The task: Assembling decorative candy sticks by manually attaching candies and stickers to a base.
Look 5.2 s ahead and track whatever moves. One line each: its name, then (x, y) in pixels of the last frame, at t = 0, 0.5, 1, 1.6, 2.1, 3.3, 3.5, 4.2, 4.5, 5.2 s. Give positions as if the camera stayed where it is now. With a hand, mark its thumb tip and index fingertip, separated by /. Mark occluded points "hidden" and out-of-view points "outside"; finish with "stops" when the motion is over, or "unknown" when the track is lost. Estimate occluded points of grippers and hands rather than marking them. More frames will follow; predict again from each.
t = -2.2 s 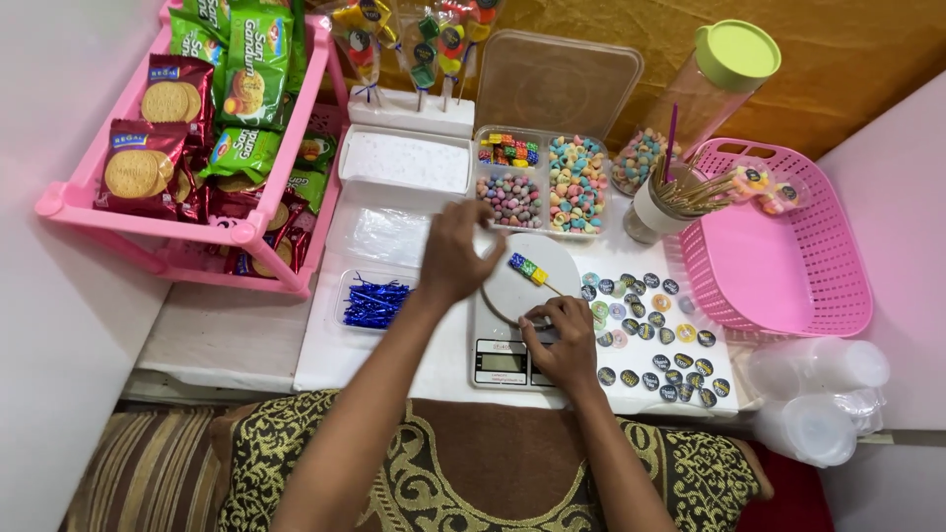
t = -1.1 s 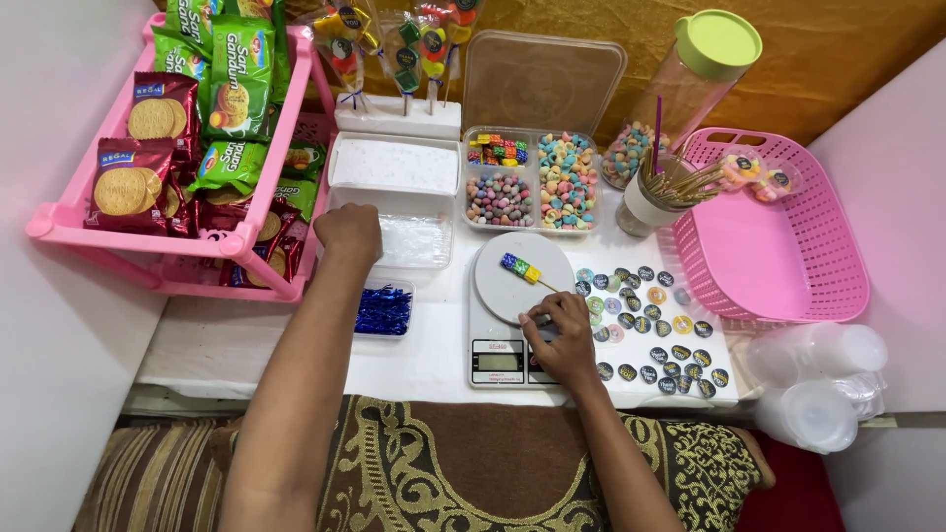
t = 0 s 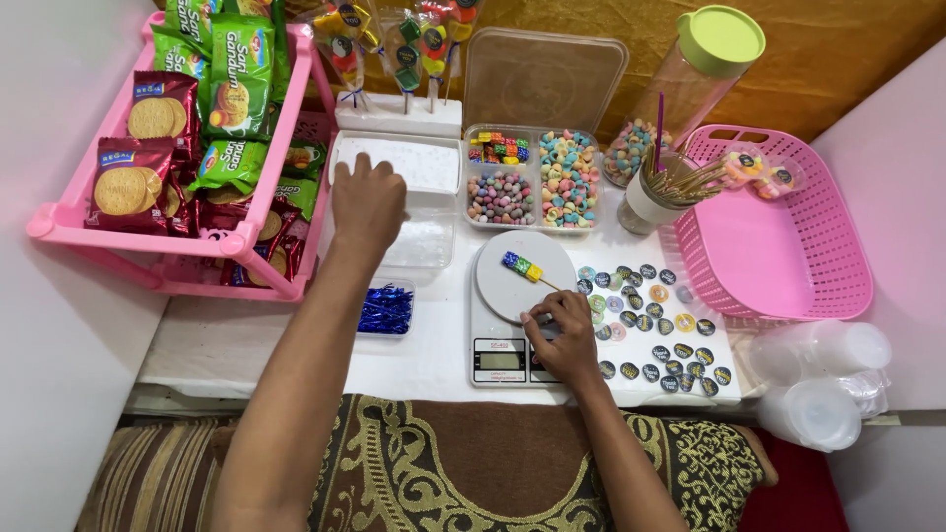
clear plastic candy bag: hidden (529, 276) (553, 280) (539, 274) (534, 280) (523, 287) (515, 275) (524, 278) (509, 274) (524, 280)
left hand: (397, 215)/(391, 193) (508, 264)/(506, 269) (531, 287)/(532, 276) (481, 265)/(480, 233) (515, 275)/(521, 272) (492, 265)/(496, 254) (487, 265)/(496, 248) (533, 276)/(540, 289) (517, 269)/(529, 283) (528, 272)/(534, 310)
right hand: (525, 313)/(533, 319) (535, 310)/(553, 297) (573, 302)/(569, 303) (572, 303)/(560, 302) (568, 299)/(554, 287) (560, 299)/(551, 306) (558, 296)/(556, 298) (592, 296)/(571, 295) (560, 301)/(564, 297) (531, 312)/(546, 284)

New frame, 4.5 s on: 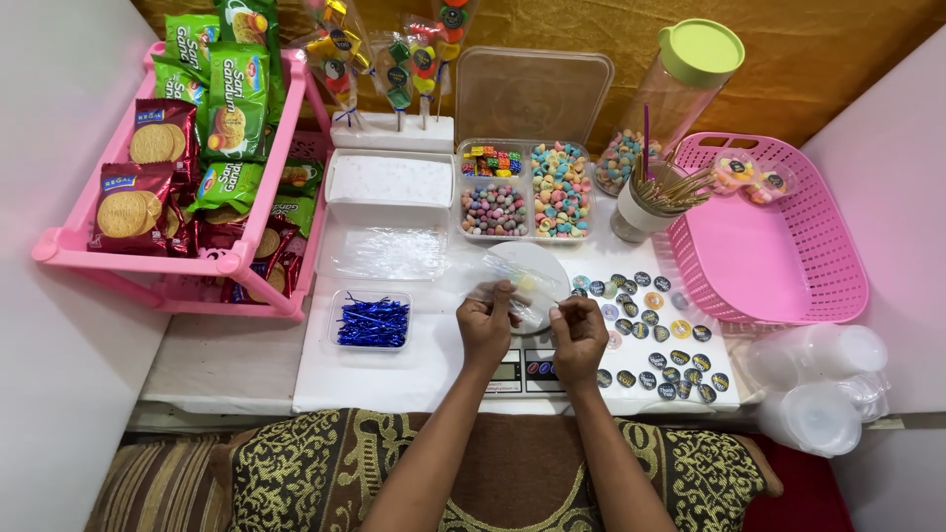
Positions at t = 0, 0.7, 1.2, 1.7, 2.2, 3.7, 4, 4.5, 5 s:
multicolored cube candy stick: (519, 279) (519, 279) (519, 279) (519, 279) (519, 276) (538, 286) (537, 285) (507, 268) (492, 254)
clear plastic candy bag: (503, 284) (516, 290) (518, 292) (505, 291) (478, 245) (499, 256) stops
left hand: (509, 278)/(522, 292) (520, 281)/(527, 318) (503, 283)/(513, 294) (492, 266)/(494, 257) (499, 232)/(485, 235) (502, 245)/(483, 227) (529, 258)/(500, 228) (511, 256)/(476, 225) (518, 257)/(496, 225)
right hand: (553, 309)/(557, 305) (525, 321)/(539, 293) (524, 321)/(542, 290) (526, 317)/(532, 298) (548, 301)/(551, 287) (563, 296)/(566, 291) (562, 295)/(565, 289) (571, 299)/(585, 285) (559, 300)/(548, 326)

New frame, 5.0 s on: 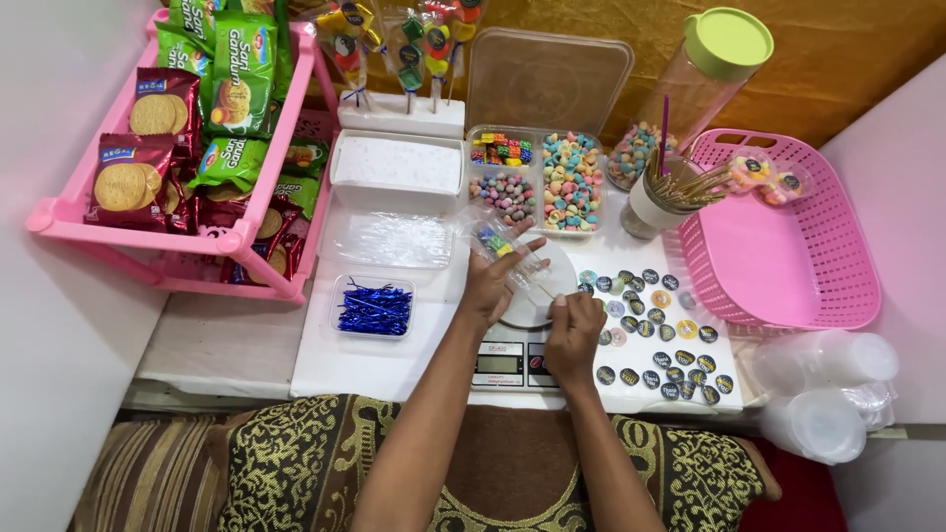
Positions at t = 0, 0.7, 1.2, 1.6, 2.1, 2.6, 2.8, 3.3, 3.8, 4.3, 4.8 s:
multicolored cube candy stick: (500, 247) (507, 231) (504, 229) (508, 230) (524, 235) (526, 236) (523, 231) (527, 230) (556, 227) (563, 225) (551, 228)
clear plastic candy bag: (508, 256) (519, 250) (516, 250) (517, 249) (527, 254) (526, 243) (523, 241) (527, 239) (552, 237) (561, 237) (551, 240)
left hand: (527, 251)/(505, 217) (547, 264)/(540, 227) (531, 245)/(537, 231) (532, 246)/(539, 232) (542, 256)/(545, 227) (548, 251)/(552, 238) (540, 248)/(547, 238) (540, 246)/(555, 240) (531, 247)/(529, 241) (546, 251)/(542, 246) (552, 256)/(547, 248)
right hand: (567, 297)/(553, 322) (552, 297)/(542, 320) (576, 298)/(554, 308) (554, 294)/(559, 304) (564, 289)/(566, 274) (542, 268)/(545, 256) (537, 265)/(540, 256) (529, 256)/(527, 257) (550, 255)/(550, 257) stops

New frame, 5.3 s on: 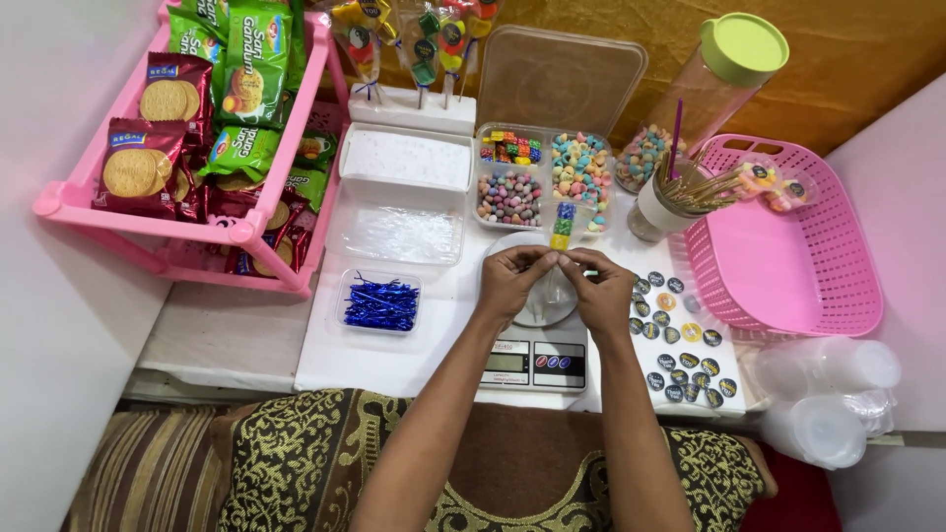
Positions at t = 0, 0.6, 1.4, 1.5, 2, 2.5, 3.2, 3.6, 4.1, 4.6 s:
multicolored cube candy stick: (562, 228) (546, 233) (514, 219) (514, 219) (523, 225) (527, 226) (535, 233) (523, 228) (541, 234) (522, 224)
clear plastic candy bag: (560, 241) (550, 246) (527, 242) (527, 242) (534, 246) (537, 246) (543, 251) (533, 245) (548, 251) (530, 241)
left hand: (562, 255)/(554, 247) (563, 258)/(560, 266) (532, 239)/(535, 243) (533, 239)/(537, 244) (546, 244)/(548, 249) (548, 245)/(550, 252) (559, 256)/(560, 257) (547, 247)/(550, 248) (562, 257)/(563, 259) (544, 240)/(548, 248)
right hand: (558, 258)/(564, 250) (582, 261)/(560, 253) (557, 281)/(551, 266) (545, 279)/(550, 271) (546, 278)/(557, 269) (539, 277)/(557, 264) (559, 274)/(556, 280) (547, 274)/(559, 263) (561, 270)/(560, 271) (549, 282)/(565, 261)

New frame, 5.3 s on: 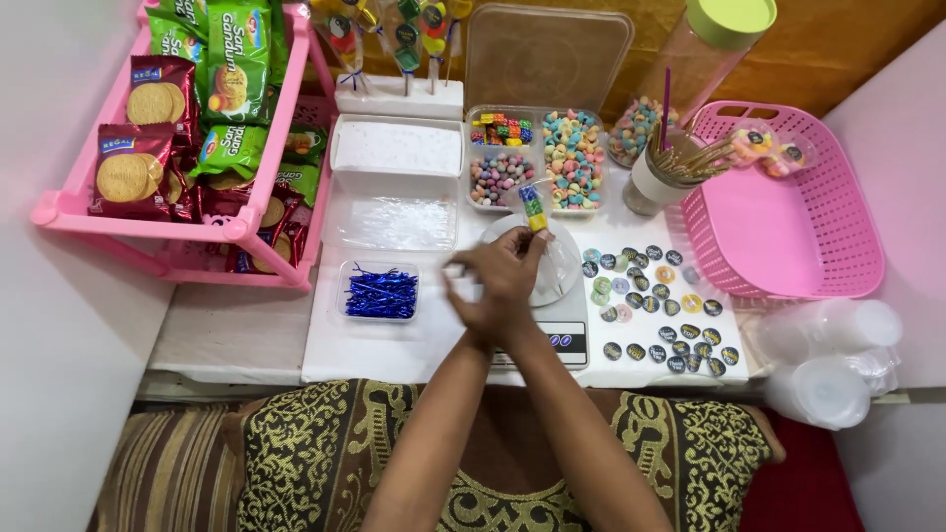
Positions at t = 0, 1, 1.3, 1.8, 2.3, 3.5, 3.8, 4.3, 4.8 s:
blue metallic twist tie: hidden hidden hidden hidden (375, 280) (552, 239) stops
right hand: (442, 272)/(448, 264) (389, 296)/(389, 289) (382, 301)/(383, 290) (391, 297)/(375, 270) (386, 291)/(374, 275) (562, 208)/(568, 200) (550, 209)/(564, 215) (558, 221)/(565, 227) (561, 223)/(572, 223)

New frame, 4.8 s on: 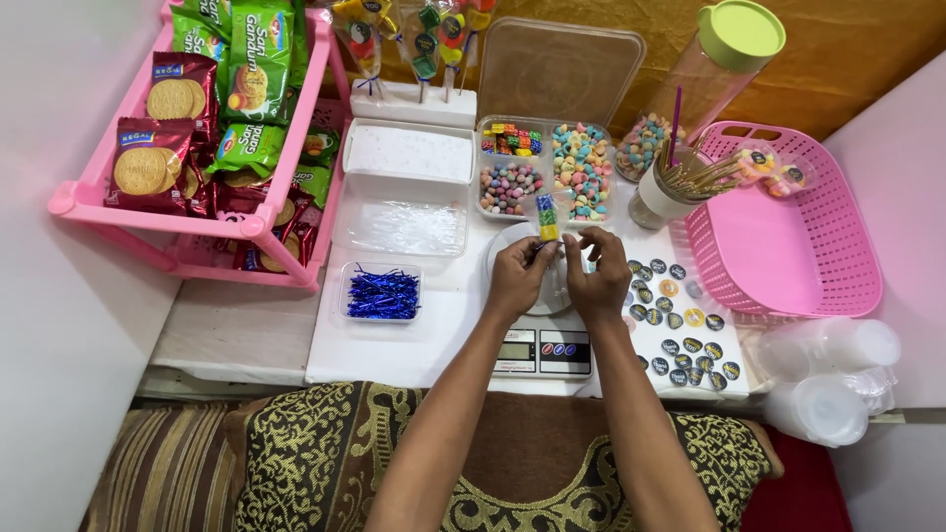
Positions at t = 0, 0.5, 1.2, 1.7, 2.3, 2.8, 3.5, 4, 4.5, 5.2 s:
left hand: (557, 243)/(559, 250) (555, 241)/(562, 248) (550, 238)/(557, 245) (551, 237)/(558, 246) (550, 237)/(556, 248) (553, 239)/(553, 237) (554, 237)/(551, 232) (549, 240)/(551, 237) (546, 235)/(541, 226) (544, 243)/(549, 238)
right hand: (569, 235)/(580, 235) (565, 234)/(570, 235) (559, 241)/(561, 239) (560, 242)/(559, 238) (557, 245)/(558, 236) (559, 242)/(558, 234) (564, 240)/(562, 235) (559, 243)/(560, 234) (555, 236)/(548, 234) (554, 238)/(552, 237)

